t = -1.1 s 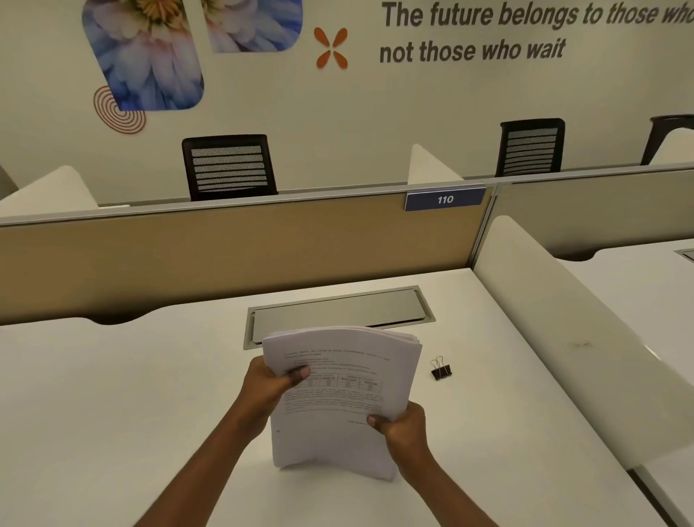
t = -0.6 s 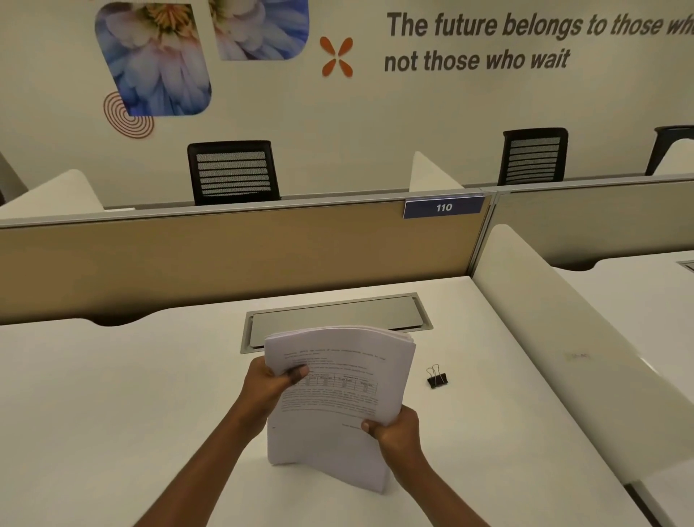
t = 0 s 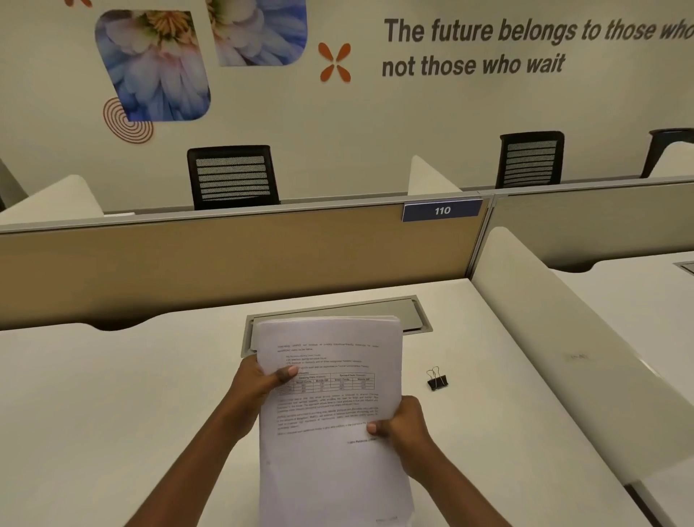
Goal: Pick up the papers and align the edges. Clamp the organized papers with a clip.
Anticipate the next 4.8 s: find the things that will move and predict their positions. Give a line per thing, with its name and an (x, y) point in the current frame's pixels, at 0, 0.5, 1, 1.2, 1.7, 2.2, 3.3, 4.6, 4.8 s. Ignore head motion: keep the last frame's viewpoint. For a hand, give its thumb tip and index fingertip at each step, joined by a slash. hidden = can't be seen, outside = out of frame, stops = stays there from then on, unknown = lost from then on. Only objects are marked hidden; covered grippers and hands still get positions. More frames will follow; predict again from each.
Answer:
stack of printed white papers: (331, 418) (339, 415) (338, 404) (336, 404) (337, 406) (334, 411) (310, 436) (290, 444) (292, 443)
black binder clip: (437, 382) (437, 382) (437, 382) (437, 382) (424, 379) (415, 380) (370, 297) (196, 363) (196, 362)
left hand: (301, 369)/(298, 355) (313, 356)/(310, 343) (319, 351)/(319, 339) (317, 350)/(317, 340) (316, 352)/(316, 345) (312, 357)/(312, 350) (282, 372)/(289, 358) (263, 373)/(270, 360) (265, 372)/(268, 360)
right hand: (369, 436)/(363, 409) (375, 436)/(368, 408) (404, 381)/(401, 374) (429, 371)/(432, 353) (437, 376)/(432, 380) (426, 383)/(419, 374) (386, 309)/(398, 272) (260, 339)/(249, 326) (259, 342)/(248, 327)

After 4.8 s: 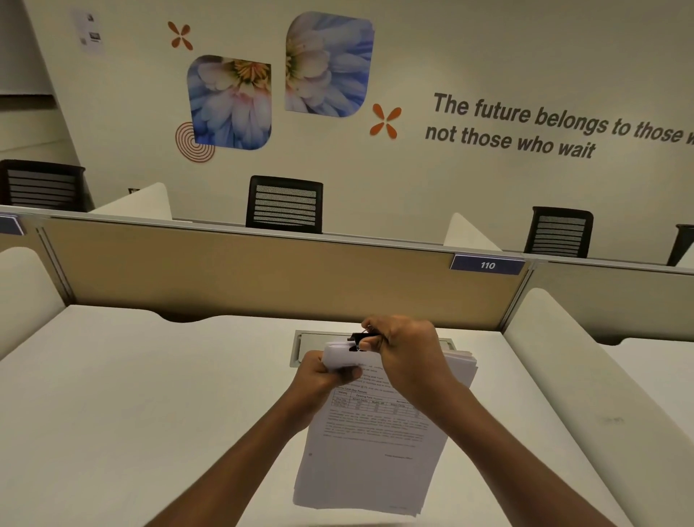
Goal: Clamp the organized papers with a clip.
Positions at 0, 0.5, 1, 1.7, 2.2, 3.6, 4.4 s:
stack of printed white papers: (380, 432) (379, 433) (379, 434) (377, 438) (372, 412) (502, 435) (522, 447)
black binder clip: (358, 340) (355, 343) (353, 348) (353, 349) (326, 317) (458, 356) (479, 380)
left hand: (359, 370)/(364, 360) (361, 371)/(364, 363) (357, 372)/(363, 365) (355, 370)/(363, 363) (335, 347)/(343, 336) (474, 411)/(464, 409) (479, 425)/(471, 424)
right hand: (367, 342)/(363, 328) (363, 342)/(361, 333) (365, 335)/(353, 329) (339, 358)/(350, 306) (405, 378)/(451, 339) (534, 410)/(538, 413) (546, 426)/(548, 426)

